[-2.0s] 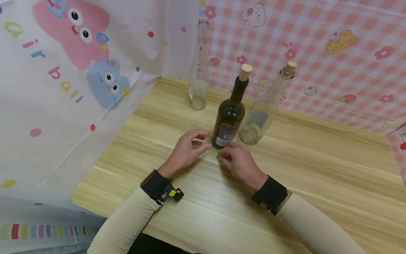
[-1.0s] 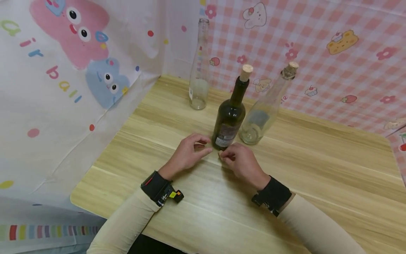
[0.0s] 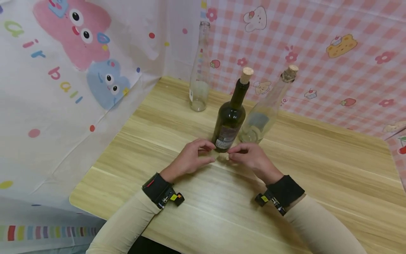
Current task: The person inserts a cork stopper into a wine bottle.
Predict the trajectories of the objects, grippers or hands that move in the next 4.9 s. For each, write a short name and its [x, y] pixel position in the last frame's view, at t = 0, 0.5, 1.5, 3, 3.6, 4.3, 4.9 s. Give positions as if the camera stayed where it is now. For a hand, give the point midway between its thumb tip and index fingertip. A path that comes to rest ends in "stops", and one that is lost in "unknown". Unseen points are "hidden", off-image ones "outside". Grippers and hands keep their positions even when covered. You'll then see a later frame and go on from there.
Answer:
tan cork stopper: [223, 157] [223, 155] [223, 155] [223, 160] [227, 165] [230, 166] [230, 167]
left hand: [213, 153] [221, 154] [220, 156] [204, 127] [194, 83] [200, 58] [204, 56]
right hand: [227, 153] [229, 154] [225, 153] [226, 160] [229, 163] [232, 165] [232, 165]

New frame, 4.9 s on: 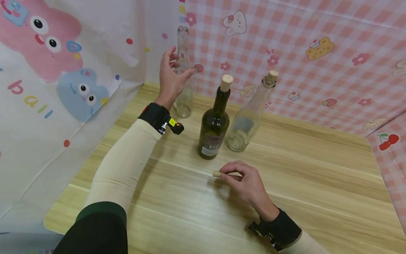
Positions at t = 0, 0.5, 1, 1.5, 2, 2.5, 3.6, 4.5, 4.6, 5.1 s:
tan cork stopper: [217, 174] [216, 173] [216, 174] [215, 174] [213, 175] [213, 176] [212, 178] [211, 180] stops
slim clear glass bottle: [183, 79] [183, 79] [183, 80] [183, 83] [183, 86] [182, 91] [180, 100] [178, 107] [178, 108] [177, 113]
left hand: [185, 61] [186, 63] [187, 64] [187, 67] [187, 70] [187, 75] [185, 83] [184, 91] [184, 92] [183, 97]
right hand: [219, 172] [219, 173] [218, 173] [217, 173] [215, 173] [214, 174] [213, 176] [212, 178] stops

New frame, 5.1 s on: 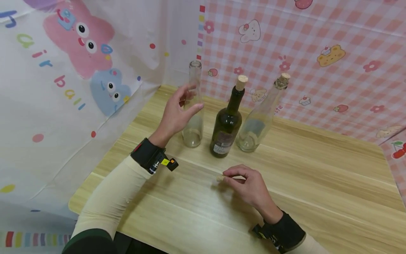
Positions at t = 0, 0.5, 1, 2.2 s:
tan cork stopper: [221, 178] [221, 178] [220, 169] [204, 102]
right hand: [222, 175] [222, 175] [221, 167] [202, 100]

